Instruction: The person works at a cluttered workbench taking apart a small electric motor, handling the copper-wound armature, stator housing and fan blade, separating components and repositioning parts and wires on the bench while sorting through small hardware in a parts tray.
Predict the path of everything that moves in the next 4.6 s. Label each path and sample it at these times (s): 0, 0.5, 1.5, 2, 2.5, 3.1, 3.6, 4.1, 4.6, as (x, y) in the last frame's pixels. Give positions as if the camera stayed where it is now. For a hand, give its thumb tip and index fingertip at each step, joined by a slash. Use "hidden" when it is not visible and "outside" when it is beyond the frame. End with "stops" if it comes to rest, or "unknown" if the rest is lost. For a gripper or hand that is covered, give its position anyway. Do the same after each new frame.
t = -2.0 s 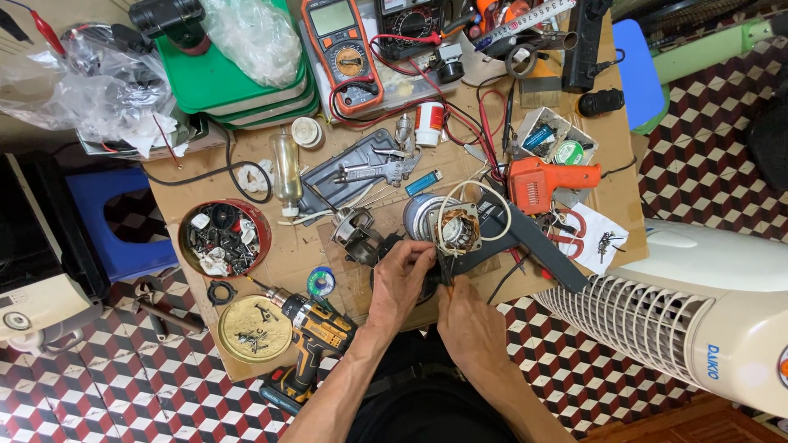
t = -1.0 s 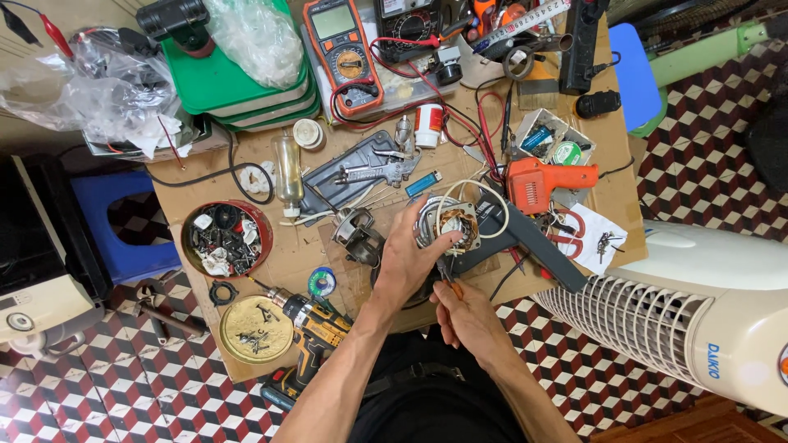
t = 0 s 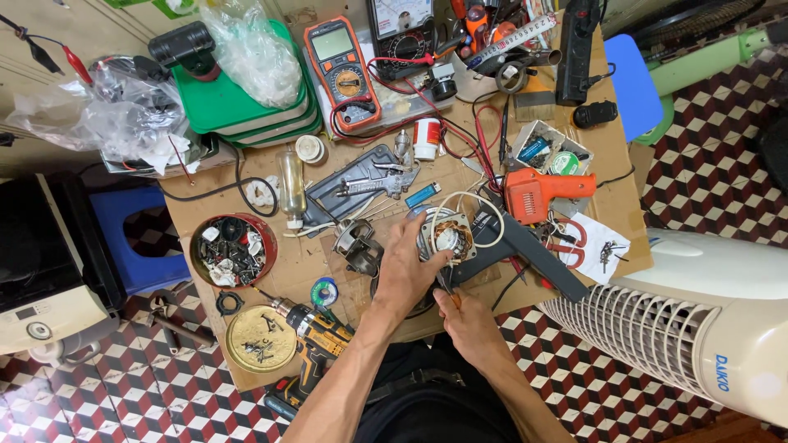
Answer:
copper-wound motor stator with white cable: (449, 239) (451, 241) (449, 231) (430, 244) stops
orange-handled cutting pliers: (449, 293) (453, 297) (446, 369) (460, 332) (431, 315) (401, 326) (409, 314) (421, 319) (535, 287)
left hand: (451, 257)/(421, 214) (448, 259)/(419, 222) (437, 231)/(421, 211) (396, 240)/(414, 226) (319, 282)/(345, 286) (177, 278)/(199, 263) (211, 277)/(210, 268) (212, 270)/(199, 258) (491, 313)/(494, 299)
right hand: (439, 293)/(446, 322) (439, 296)/(449, 323) (433, 379)/(456, 387) (440, 346)/(464, 371) (429, 306)/(432, 343) (387, 329)/(396, 347) (394, 317)/(398, 336) (408, 319)/(405, 335) (532, 285)/(508, 306)

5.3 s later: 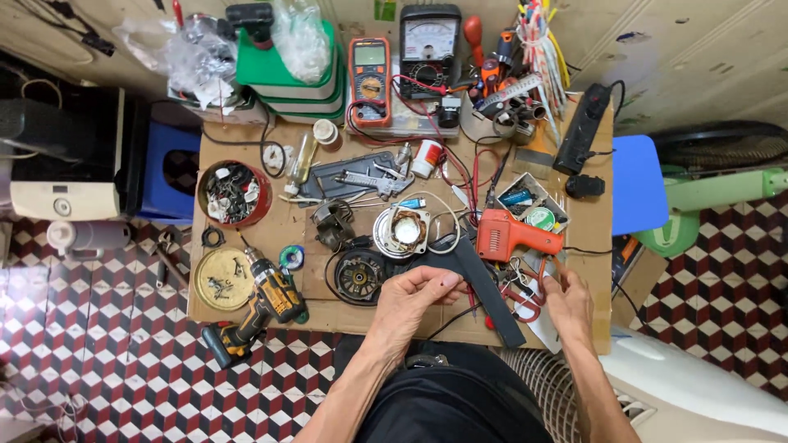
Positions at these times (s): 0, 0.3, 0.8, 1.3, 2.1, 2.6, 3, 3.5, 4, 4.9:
copper-wound motor stator with white cable: (408, 230) (408, 230) (408, 230) (408, 230) (397, 235) (390, 239) stops
black fan motor housing with neck: (437, 262) (437, 262) (437, 262) (437, 262) (392, 281) (400, 282) stops
left hand: (449, 278)/(459, 280) (424, 280)/(431, 282) (397, 280)/(373, 252) (435, 295)/(413, 257) (422, 300)/(410, 270) (389, 287)/(381, 263) (383, 288)/(361, 260) (393, 285)/(348, 257) (377, 282)/(361, 263) (382, 271)/(367, 247)
right hand: (547, 282)/(559, 272) (509, 271)/(513, 259) (431, 247)/(435, 222) (429, 233)/(439, 206) (396, 260)/(400, 229) (450, 242)/(430, 244) (396, 304)/(381, 300) (383, 299)/(373, 302) (374, 306)/(357, 303) (457, 239)/(469, 228)

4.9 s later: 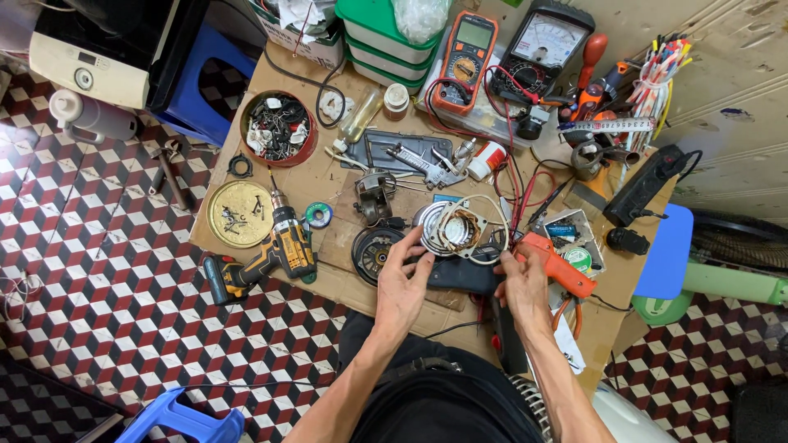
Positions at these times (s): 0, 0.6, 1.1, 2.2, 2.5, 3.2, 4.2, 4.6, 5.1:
copper-wound motor stator with white cable: (458, 230) (458, 229) (457, 232) (282, 257) (201, 272) (265, 243) (342, 350) (350, 372) (402, 308)
black fan motor housing with neck: (467, 274) (467, 274) (467, 274) (449, 285) (434, 279) (264, 319) stops
left hand: (431, 257)/(420, 228) (474, 260)/(436, 210) (460, 260)/(435, 207) (266, 270)/(294, 253) (167, 285)/(232, 260) (279, 270)/(289, 231) (270, 346)/(300, 382) (320, 343)/(345, 411) (335, 371)/(368, 348)
right hand: (510, 251)/(520, 245) (509, 252)/(509, 250) (551, 246)/(549, 234) (471, 269)/(492, 234) (473, 289)/(482, 261) (400, 321)/(410, 301) (426, 303)/(418, 267) (417, 364)/(406, 298) (446, 327)/(437, 293)

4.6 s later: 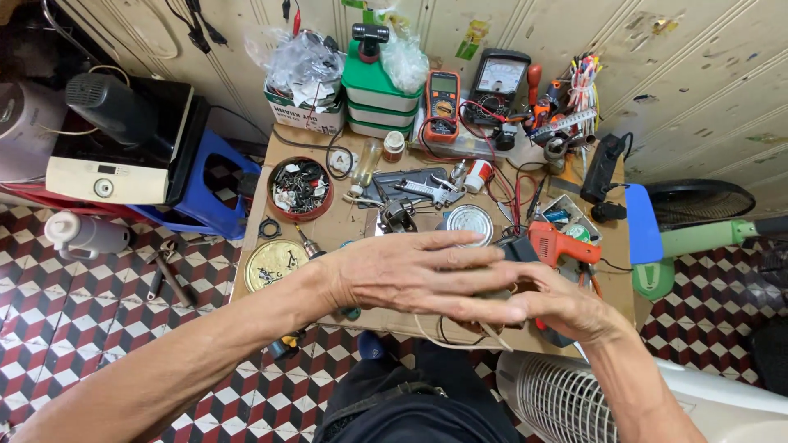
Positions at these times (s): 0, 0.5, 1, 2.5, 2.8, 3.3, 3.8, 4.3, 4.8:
copper-wound motor stator with white cable: (492, 302) (487, 282) (466, 277) (465, 299) (475, 296) (471, 292) (463, 288) (479, 280) (480, 276)
black fan motor housing with neck: (517, 256) (517, 256) (517, 256) (492, 271) (499, 272) (500, 274) (492, 273) (464, 289) (474, 287)
left hand: (460, 293)/(517, 304) (446, 349)/(457, 334) (378, 332)/(388, 344) (405, 299)/(411, 291) (423, 302)/(428, 295) (431, 303)/(433, 296) (426, 300)/(428, 293) (396, 289)/(402, 282) (429, 363)/(425, 325)
right hand: (519, 309)/(477, 282) (522, 287)/(497, 274) (467, 284)/(465, 275) (454, 308)/(474, 293) (464, 305)/(489, 289) (457, 297)/(486, 291) (450, 291)/(479, 287) (468, 284)/(491, 277) (479, 280)/(487, 275)

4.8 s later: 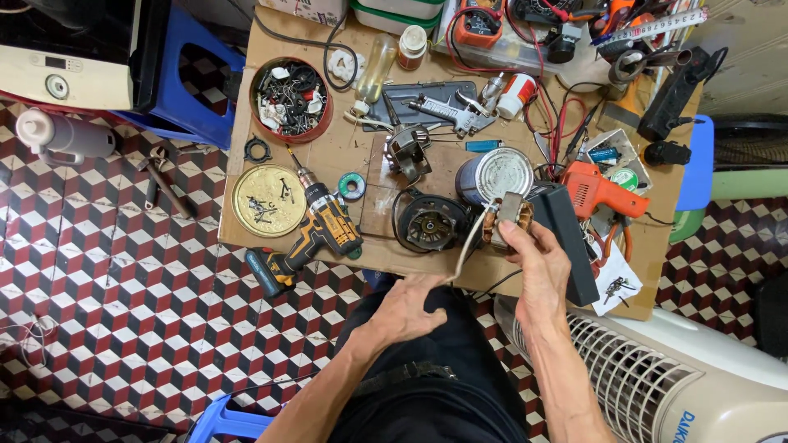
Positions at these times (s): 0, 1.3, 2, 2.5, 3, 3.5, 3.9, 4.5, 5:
copper-wound motor stator with white cable: (508, 221) (571, 221) (553, 230) (556, 225) (549, 226) (546, 232) (549, 236) (540, 235) (538, 239)
left hand: (437, 307)/(436, 266) (433, 261)/(441, 254) (430, 222)/(433, 216) (435, 215)/(422, 216) (427, 230)/(424, 228) (418, 233)/(423, 234) (439, 231)/(437, 228) (443, 231)/(436, 229) (436, 230)/(431, 225)
right hand: (509, 229)/(517, 219) (581, 227)/(568, 224) (562, 238)/(553, 227) (565, 234)/(555, 223) (558, 233)/(549, 220) (555, 242)/(547, 231) (558, 244)/(549, 232) (548, 244)/(543, 231) (546, 246)/(540, 233)

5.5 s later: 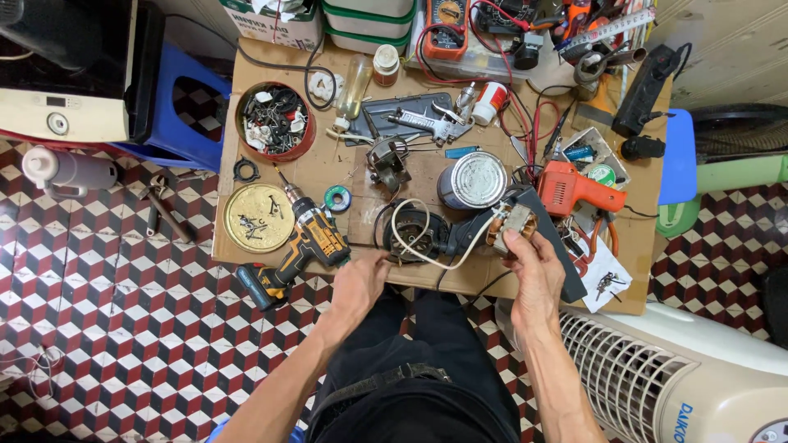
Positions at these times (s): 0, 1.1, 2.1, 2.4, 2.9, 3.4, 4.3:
copper-wound motor stator with white cable: (512, 229) (516, 225) (504, 226) (506, 228) (474, 230) (468, 230) (417, 252)
left hand: (388, 268)/(390, 256) (401, 271)/(392, 271) (397, 264)/(385, 254) (394, 259)/(390, 261) (356, 300)/(351, 305) (270, 371)/(267, 377) (374, 238)/(378, 234)
right hand: (512, 237)/(517, 227) (519, 230)/(522, 223) (506, 232)/(508, 227) (510, 234)/(510, 230) (463, 236)/(478, 225) (442, 237)/(482, 220) (396, 260)/(443, 237)

